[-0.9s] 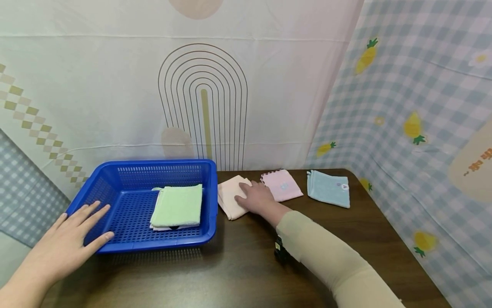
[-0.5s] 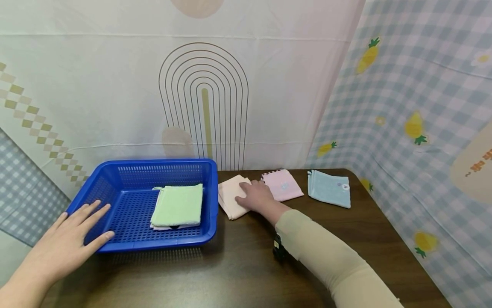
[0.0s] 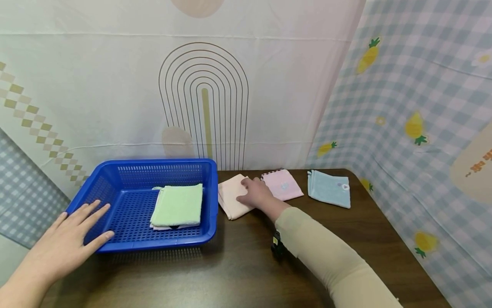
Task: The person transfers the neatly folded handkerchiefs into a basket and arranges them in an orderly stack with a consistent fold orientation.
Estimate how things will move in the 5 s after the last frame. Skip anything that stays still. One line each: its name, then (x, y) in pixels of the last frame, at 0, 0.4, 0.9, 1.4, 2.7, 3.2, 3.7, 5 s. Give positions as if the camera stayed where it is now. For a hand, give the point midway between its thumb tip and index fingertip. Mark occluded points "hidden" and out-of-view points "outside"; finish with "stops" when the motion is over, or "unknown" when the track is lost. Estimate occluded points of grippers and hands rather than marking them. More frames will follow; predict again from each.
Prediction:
cream folded handkerchief with black emblem: (238, 195) (237, 195) (237, 195) (236, 195) (241, 192) (245, 191) (249, 188) (253, 177)
right hand: (241, 190) (241, 190) (242, 190) (241, 189) (247, 185) (252, 183) (256, 182) (261, 171)

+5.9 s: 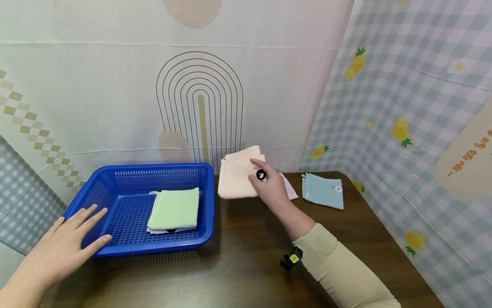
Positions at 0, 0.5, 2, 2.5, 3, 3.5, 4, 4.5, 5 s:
cream folded handkerchief with black emblem: (241, 174) (233, 172) (193, 184) (180, 191) (171, 194) (164, 198) (166, 200) (167, 202) (167, 205)
right hand: (252, 167) (243, 166) (203, 177) (189, 182) (179, 185) (172, 188) (172, 190) (175, 191) (179, 194)

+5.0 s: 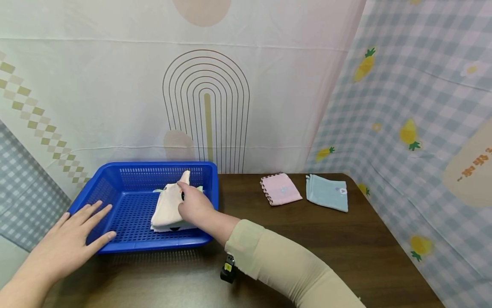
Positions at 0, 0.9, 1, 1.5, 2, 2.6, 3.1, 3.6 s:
cream folded handkerchief with black emblem: (171, 203) (170, 203) (168, 203) (160, 201) (164, 204) (168, 205) (170, 205) (172, 206)
right hand: (183, 192) (179, 193) (177, 192) (168, 190) (173, 194) (179, 196) (181, 203) (182, 207)

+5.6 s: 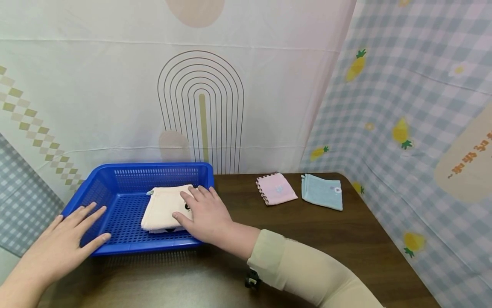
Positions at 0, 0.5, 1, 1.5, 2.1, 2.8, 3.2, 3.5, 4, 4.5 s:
right hand: (180, 202) (193, 201) (206, 199) (217, 199) (231, 200) (246, 200) unknown

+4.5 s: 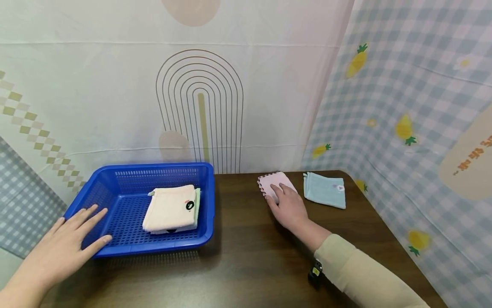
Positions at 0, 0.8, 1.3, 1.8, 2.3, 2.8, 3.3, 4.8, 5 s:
right hand: (271, 191) (278, 186) (280, 183) (279, 180) (279, 182) (279, 182) (278, 183) stops

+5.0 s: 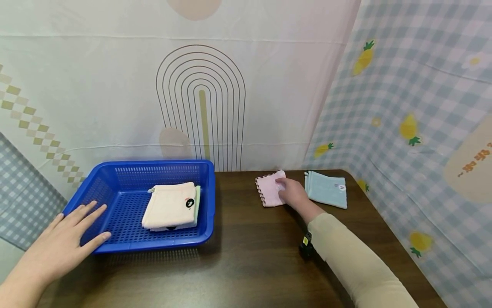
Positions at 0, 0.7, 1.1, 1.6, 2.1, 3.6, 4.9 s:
pink folded handkerchief with dark trim: (272, 188) (270, 188) (271, 187) (272, 187) (272, 186) (270, 182) (262, 181)
right hand: (280, 185) (278, 185) (278, 184) (279, 184) (278, 183) (277, 180) (270, 179)

